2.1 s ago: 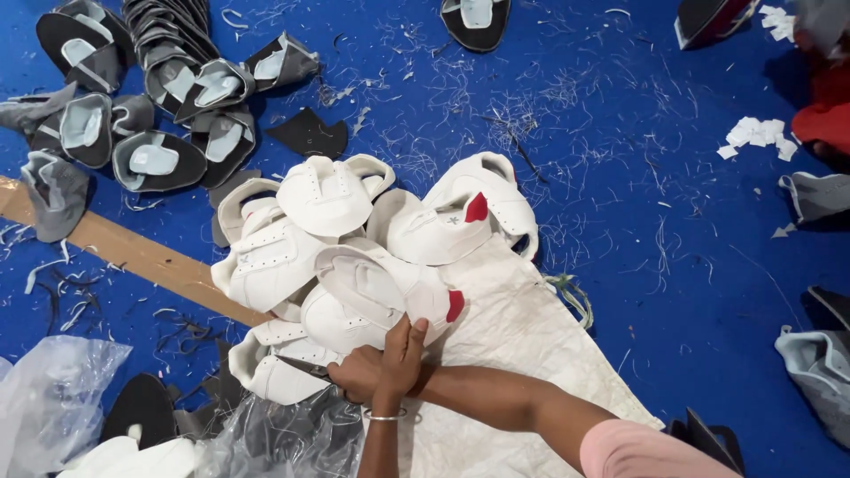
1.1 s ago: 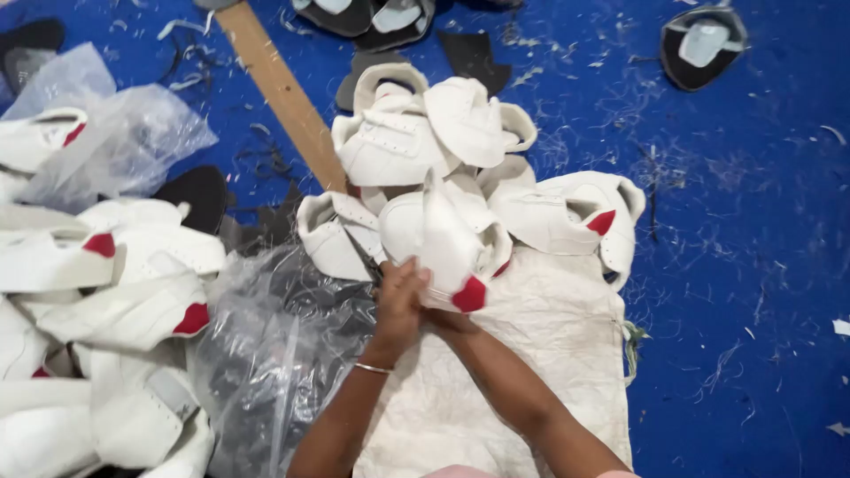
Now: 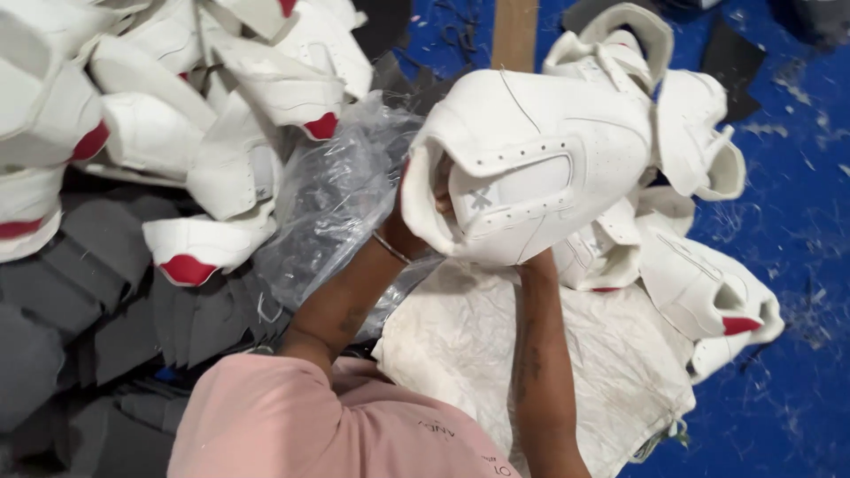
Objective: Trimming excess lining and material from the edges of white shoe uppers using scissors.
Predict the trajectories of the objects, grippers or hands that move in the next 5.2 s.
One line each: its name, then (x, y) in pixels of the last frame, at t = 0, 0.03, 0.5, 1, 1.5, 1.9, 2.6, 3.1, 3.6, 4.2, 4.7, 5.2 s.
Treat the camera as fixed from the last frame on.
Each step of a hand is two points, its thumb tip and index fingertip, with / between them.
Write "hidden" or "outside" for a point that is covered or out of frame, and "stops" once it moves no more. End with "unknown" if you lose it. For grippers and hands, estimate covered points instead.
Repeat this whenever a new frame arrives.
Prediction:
metal scissors with black handles: hidden hidden (584, 193) (593, 186) (584, 195) (547, 191) (596, 234) (582, 204) (579, 203) (598, 207) stops
white shoe upper with red heel tab: (529, 166) (529, 161) (495, 163) (498, 170) (519, 259) (481, 269) (518, 180) (490, 172) (481, 179) (558, 182) (557, 188) (548, 183)
left hand: (431, 123)/(472, 124) (426, 123)/(467, 124) (406, 145)/(439, 152) (415, 134)/(441, 155) (480, 244)/(491, 257) (501, 243)/(491, 211) (473, 198)/(478, 189) (429, 159)/(425, 119) (456, 206)/(472, 173) (509, 277)/(529, 211) (460, 308)/(464, 267) (457, 250)/(464, 225)
right hand: (521, 215)/(520, 200) (525, 214)/(522, 200) (559, 208)/(562, 172) (553, 212)/(564, 195) (569, 228)/(560, 186) (528, 231)/(522, 195) (595, 214)/(568, 184) (565, 230)/(538, 204) (574, 232)/(543, 201) (581, 234)/(549, 185) (589, 237)/(557, 195) (590, 234)/(559, 194)

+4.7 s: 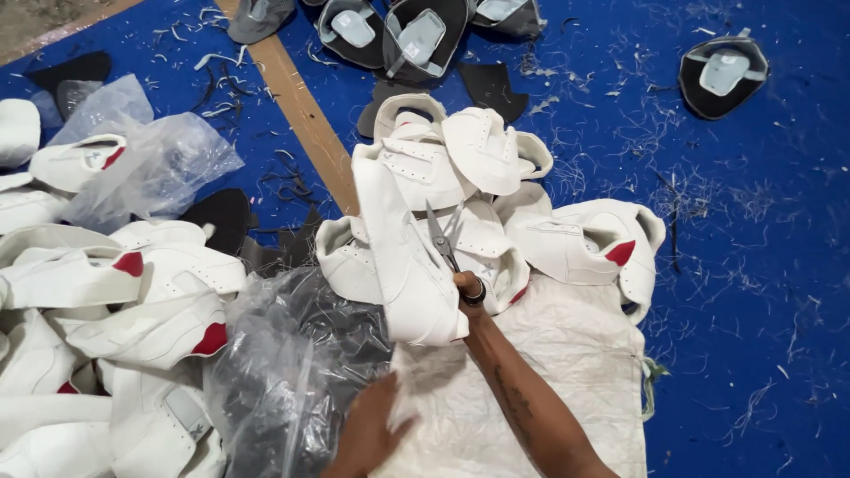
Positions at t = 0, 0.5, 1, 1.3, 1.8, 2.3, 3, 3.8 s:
metal scissors with black handles: (446, 252) (444, 254) (440, 254) (444, 255) (433, 254) (406, 274) (418, 269) (457, 250)
white shoe upper with red heel tab: (409, 259) (397, 261) (394, 275) (400, 260) (384, 324) (369, 345) (366, 344) (394, 254)
left hand: (408, 406)/(389, 369) (366, 362)/(363, 336) (388, 358)/(384, 347) (388, 359)/(381, 349) (387, 354)/(383, 344) (384, 353)/(381, 342) (379, 360)/(378, 348) (381, 360)/(374, 351)
right hand: (456, 278)/(415, 262) (451, 276)/(413, 261) (448, 279)/(405, 258) (448, 277)/(413, 260) (448, 279)/(417, 268) (408, 312)/(395, 301) (411, 306)/(397, 290) (436, 269)/(445, 269)

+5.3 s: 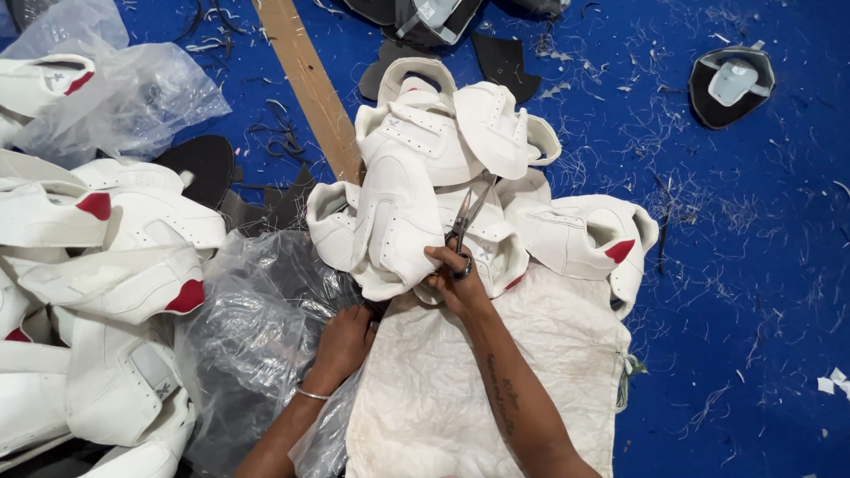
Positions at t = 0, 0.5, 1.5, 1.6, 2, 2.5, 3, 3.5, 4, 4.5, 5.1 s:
right hand: (432, 248)/(436, 248) (441, 255)/(439, 240) (448, 246)/(430, 228) (448, 246)/(431, 226) (449, 246)/(431, 224) (452, 244)/(433, 225) (450, 247)/(433, 229) (450, 248)/(433, 230) (448, 249)/(433, 232) (448, 250)/(433, 232) (444, 250)/(433, 239)

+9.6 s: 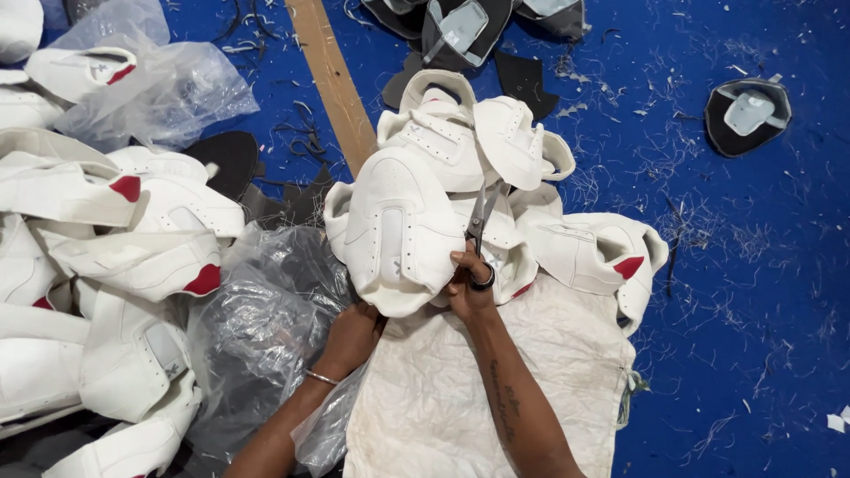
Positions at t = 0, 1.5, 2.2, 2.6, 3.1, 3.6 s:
metal scissors with black handles: (475, 232) (477, 228) (454, 235) (464, 233) (440, 252) (436, 253)
white shoe upper with red heel tab: (398, 232) (398, 237) (388, 241) (389, 263) (312, 264) (344, 308)
left hand: (381, 321)/(375, 316) (359, 262)/(358, 244) (361, 257)/(378, 237) (428, 338)/(430, 313) (338, 283)/(316, 260) (357, 298)/(337, 277)
right hand: (457, 255)/(448, 239) (464, 257)/(442, 231) (462, 248)/(435, 240) (452, 247)/(441, 237) (419, 277)/(428, 263) (417, 266)/(423, 258)

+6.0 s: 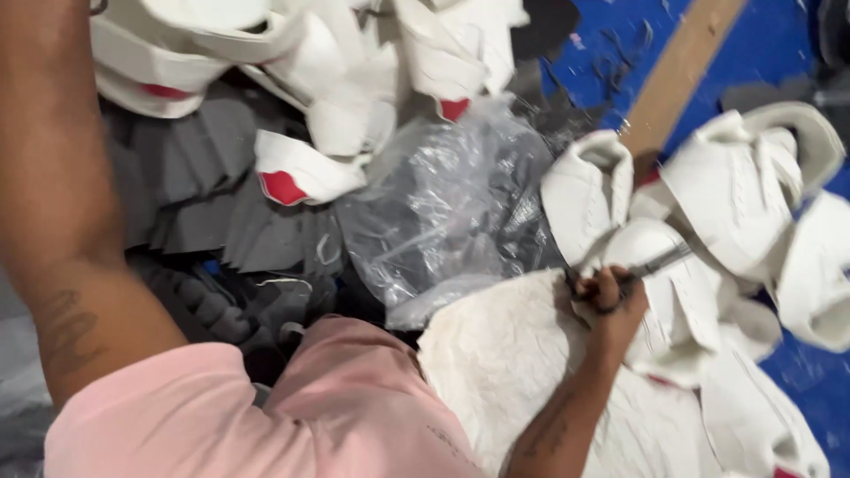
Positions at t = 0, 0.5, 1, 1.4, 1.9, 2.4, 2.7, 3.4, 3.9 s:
metal scissors with black handles: (627, 276) (621, 269) (630, 269) (606, 265) (621, 279) (599, 270) (598, 270) (588, 262) (619, 258)
white shoe upper with red heel tab: (587, 195) (587, 195) (587, 195) (576, 192) (740, 134) (659, 174) (621, 159) (563, 200) (523, 203)
right hand: (606, 270)/(609, 270) (592, 265)/(599, 266) (602, 260)/(606, 256) (579, 269)/(590, 253) (594, 300)/(582, 270) (581, 269)/(577, 258) (592, 272)/(572, 263) (565, 269)/(564, 267) (594, 262)/(596, 248)

